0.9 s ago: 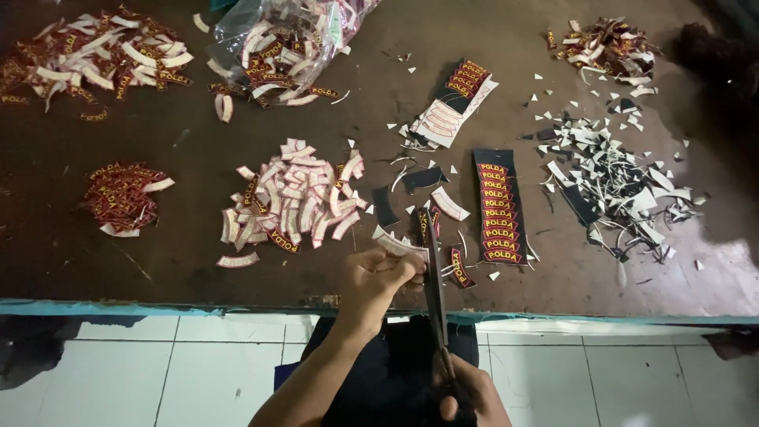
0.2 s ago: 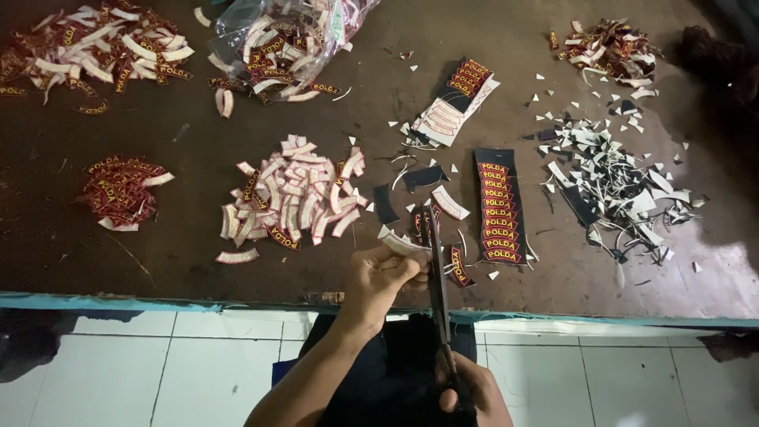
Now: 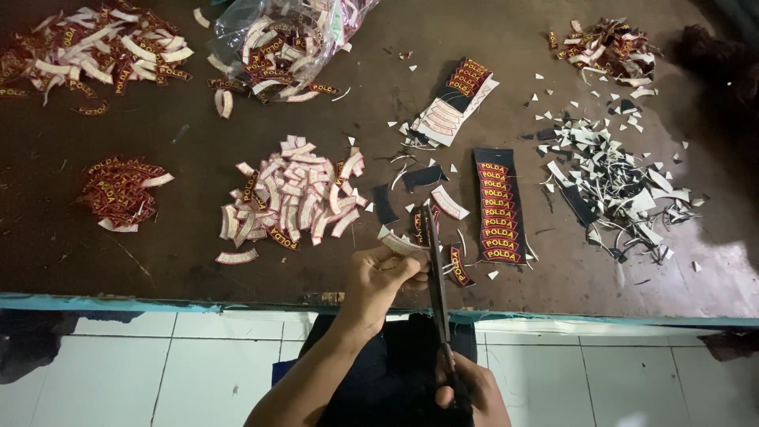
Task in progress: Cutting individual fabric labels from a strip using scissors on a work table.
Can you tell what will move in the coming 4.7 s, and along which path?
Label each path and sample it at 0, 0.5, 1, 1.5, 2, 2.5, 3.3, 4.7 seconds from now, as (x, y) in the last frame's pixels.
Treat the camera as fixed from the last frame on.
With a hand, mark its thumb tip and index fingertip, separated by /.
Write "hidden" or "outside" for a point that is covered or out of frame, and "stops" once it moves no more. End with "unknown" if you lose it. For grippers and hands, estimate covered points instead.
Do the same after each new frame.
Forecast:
curved fabric label with white backing: (404, 246) (389, 232) (391, 233) (384, 226) (402, 241) (410, 246) (416, 255) (423, 262)
left hand: (419, 261)/(425, 259) (407, 254)/(414, 249) (407, 256)/(409, 254) (394, 248)/(398, 249) (405, 262)/(409, 258) (407, 269)/(413, 264) (417, 276)/(420, 278) (414, 274)/(387, 298)
right hand: (439, 376)/(442, 386) (455, 381)/(448, 384) (451, 381)/(438, 388) (443, 382)/(429, 385) (440, 388)/(426, 393) (440, 389)/(441, 395) (434, 383)/(431, 380) (430, 382)/(443, 387)

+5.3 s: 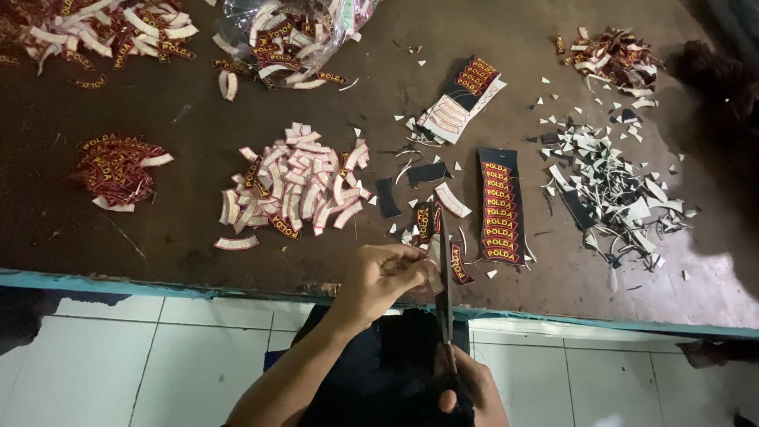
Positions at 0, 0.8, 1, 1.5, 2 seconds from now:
curved fabric label with white backing: (434, 266) (440, 271) (441, 271) (443, 281) (443, 285)
right hand: (447, 386)/(444, 383) (439, 378)/(440, 378) (433, 374)/(445, 380) (441, 379)/(443, 380) (433, 374)/(445, 379)

